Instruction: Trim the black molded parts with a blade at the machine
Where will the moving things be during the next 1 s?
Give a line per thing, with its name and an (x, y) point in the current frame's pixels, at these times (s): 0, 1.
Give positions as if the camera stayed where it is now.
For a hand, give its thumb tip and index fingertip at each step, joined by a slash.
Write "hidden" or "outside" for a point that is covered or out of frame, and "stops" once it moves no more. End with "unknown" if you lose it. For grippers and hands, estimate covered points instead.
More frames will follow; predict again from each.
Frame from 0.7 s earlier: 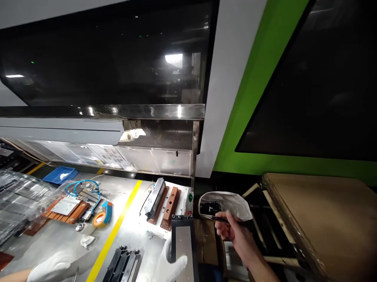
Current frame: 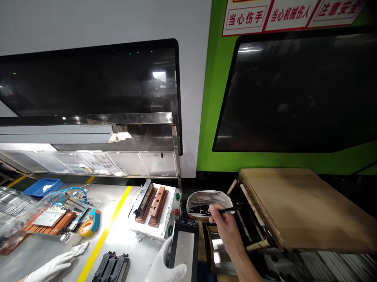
black molded part with gray panel: (184, 249) (178, 225)
black-handled trimming blade: (225, 210) outside
left hand: (134, 251)/(132, 227) (179, 221)/(172, 210)
right hand: (210, 208)/(208, 216) (219, 272)/(216, 273)

